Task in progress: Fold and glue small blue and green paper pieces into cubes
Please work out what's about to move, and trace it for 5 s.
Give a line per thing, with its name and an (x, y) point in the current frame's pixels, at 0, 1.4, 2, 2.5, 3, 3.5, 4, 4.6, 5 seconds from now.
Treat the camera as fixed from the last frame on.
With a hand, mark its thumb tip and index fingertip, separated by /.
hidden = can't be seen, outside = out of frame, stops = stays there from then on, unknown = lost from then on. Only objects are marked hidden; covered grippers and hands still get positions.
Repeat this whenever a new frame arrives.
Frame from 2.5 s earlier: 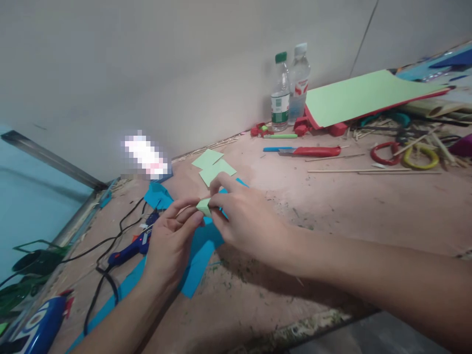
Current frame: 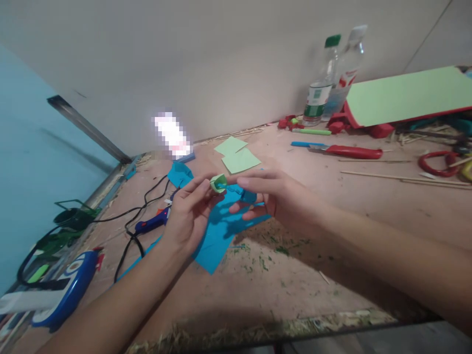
small green paper cube: (218, 184) (235, 190) (238, 193) (229, 186) (218, 183) (223, 189) (228, 193) (234, 196) (235, 196)
small blue paper cube: (248, 197) (248, 197) (248, 197) (248, 197) (248, 197) (248, 197) (248, 197) (248, 197) (251, 206)
left hand: (216, 178)/(214, 175) (233, 193)/(229, 181) (237, 196)/(233, 185) (227, 189)/(223, 179) (213, 182)/(212, 172) (218, 184)/(219, 178) (224, 188)/(225, 181) (232, 195)/(231, 186) (233, 195)/(231, 186)
right hand: (232, 182)/(225, 183) (237, 192)/(227, 189) (234, 195)/(230, 193) (236, 184)/(231, 185) (229, 205)/(225, 192) (231, 196)/(230, 191) (230, 198)/(232, 198) (233, 199)/(243, 198) (232, 196)/(246, 197)

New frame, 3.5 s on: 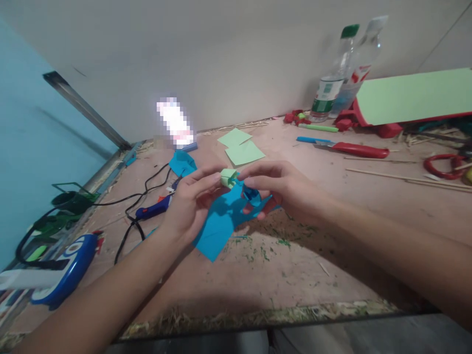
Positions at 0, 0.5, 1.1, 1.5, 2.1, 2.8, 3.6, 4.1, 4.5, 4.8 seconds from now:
small green paper cube: (229, 178) (235, 183) (240, 186) (241, 186) (226, 175) (228, 175) (231, 176) (231, 177) (232, 178) (234, 180)
small blue paper cube: (251, 195) (251, 195) (251, 195) (257, 197) (239, 179) (239, 178) (243, 176) (243, 178) stops
left hand: (225, 173)/(225, 167) (231, 178)/(232, 171) (238, 184)/(238, 175) (240, 185)/(238, 176) (224, 173)/(221, 164) (226, 174)/(223, 164) (231, 177)/(228, 167) (236, 182)/(233, 169) (237, 183)/(235, 170) (237, 185)/(238, 174)
right hand: (238, 185)/(237, 181) (237, 188)/(238, 188) (239, 189)/(249, 188) (237, 186)/(252, 188) (243, 184)/(238, 174) (240, 182)/(238, 173) (241, 179)/(238, 170) (241, 179)/(237, 175) (240, 178)/(234, 177) (242, 178)/(240, 175)

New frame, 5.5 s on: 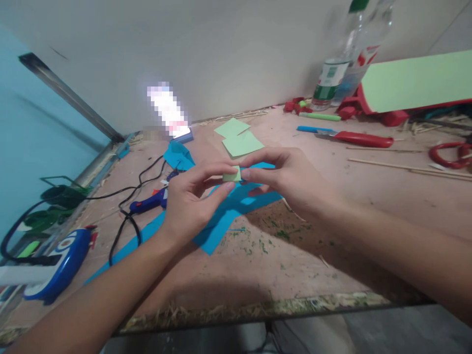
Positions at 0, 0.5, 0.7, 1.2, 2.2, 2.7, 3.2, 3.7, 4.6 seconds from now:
small green paper cube: (232, 174) (230, 176) (234, 175) (225, 169) (226, 173) (229, 174) (227, 175) (226, 168) (234, 188)
small blue paper cube: (243, 175) (240, 174) (238, 173) (235, 172) (237, 175) (239, 177) (239, 179) (235, 174) (241, 188)
left hand: (235, 183)/(242, 173) (237, 185)/(237, 175) (236, 184)/(238, 169) (230, 173)/(230, 162) (235, 173)/(235, 163) (238, 178)/(240, 166) (238, 177)/(240, 166) (232, 172)/(225, 159) (233, 192)/(239, 181)
right hand: (237, 175)/(236, 167) (233, 174)/(236, 171) (239, 169)/(240, 170) (236, 170)/(237, 166) (237, 176)/(234, 172) (237, 171)/(237, 176) (236, 177)/(238, 175) (236, 176)/(239, 170) (248, 168)/(245, 171)

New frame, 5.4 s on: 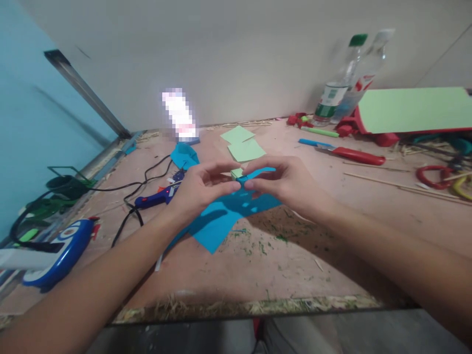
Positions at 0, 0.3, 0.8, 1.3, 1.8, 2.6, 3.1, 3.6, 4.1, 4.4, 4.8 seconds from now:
small green paper cube: (237, 174) (238, 176) (240, 192) (235, 187) (236, 189) (239, 194) (239, 192) (238, 192) (229, 188) (235, 182) (235, 185)
small blue paper cube: (241, 181) (241, 181) (241, 187) (241, 193) (242, 195) hidden hidden hidden (232, 192) (238, 188) (243, 190)
left hand: (243, 185)/(242, 168) (247, 187)/(246, 169) (238, 198)/(248, 188) (238, 197)/(238, 182) (242, 194)/(244, 185) (241, 203)/(254, 190) (236, 193)/(242, 181) (222, 175)/(231, 177) (238, 201)/(236, 173) (239, 194)/(242, 176) (242, 194)/(240, 181)
right hand: (242, 183)/(242, 175) (242, 184)/(247, 180) (250, 183)/(242, 180) (243, 192)/(238, 180) (241, 192)/(243, 188) (248, 180)/(246, 183) (258, 183)/(241, 184) (253, 195)/(236, 194) (251, 191)/(240, 185) (240, 190)/(238, 187) (239, 188)/(244, 188)

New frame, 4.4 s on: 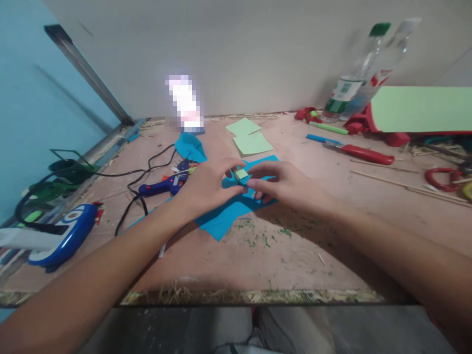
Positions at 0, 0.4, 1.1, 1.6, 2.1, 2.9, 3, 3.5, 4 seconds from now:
small green paper cube: (241, 174) (242, 178) (242, 184) (241, 181) (241, 170) (245, 172) (246, 174) (257, 167) (255, 170)
small blue paper cube: (244, 181) (250, 183) hidden hidden (244, 178) (249, 175) (250, 175) (253, 173) (248, 172)
left hand: (245, 187)/(249, 169) (248, 187)/(247, 174) (250, 185)/(250, 183) (249, 186)/(254, 176) (249, 180)/(255, 161) (244, 180)/(255, 160) (249, 182)/(256, 158) (248, 176)/(251, 168) (249, 175)/(252, 169)
right hand: (247, 183)/(244, 180) (246, 180)/(251, 181) (246, 186)/(251, 185) (247, 184)/(250, 179) (246, 175)/(251, 174) (244, 180)/(250, 173) (247, 172)/(252, 170) (252, 164)/(255, 165) (251, 169)/(248, 168)

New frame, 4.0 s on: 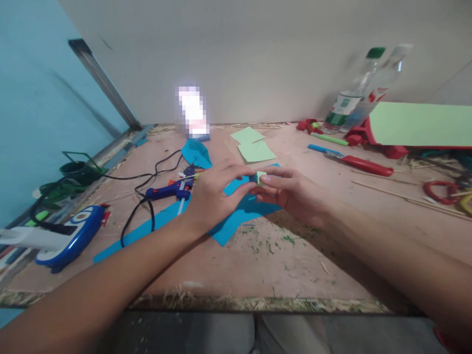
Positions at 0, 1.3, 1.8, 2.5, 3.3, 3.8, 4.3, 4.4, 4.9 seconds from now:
small green paper cube: (260, 178) (262, 178) (259, 174) (264, 174) (268, 171) (269, 171) (269, 170) (267, 172) (264, 175)
small blue paper cube: (253, 179) (253, 179) (251, 174) (248, 172) (250, 170) (256, 176) (255, 176) stops
left hand: (254, 182)/(258, 176) (253, 184)/(254, 177) (254, 181)/(252, 173) (249, 173)/(247, 171) (252, 178)/(250, 166) (258, 186)/(254, 174) (258, 186)/(250, 175) (258, 186)/(252, 174) (256, 187)/(258, 176)
right hand: (256, 176)/(254, 175) (257, 176)/(252, 173) (259, 176)/(258, 168) (266, 169)/(264, 163) (272, 174)/(265, 159) (273, 176)/(269, 159) (270, 182)/(266, 158) (268, 181)/(263, 161) (265, 183)/(258, 164)

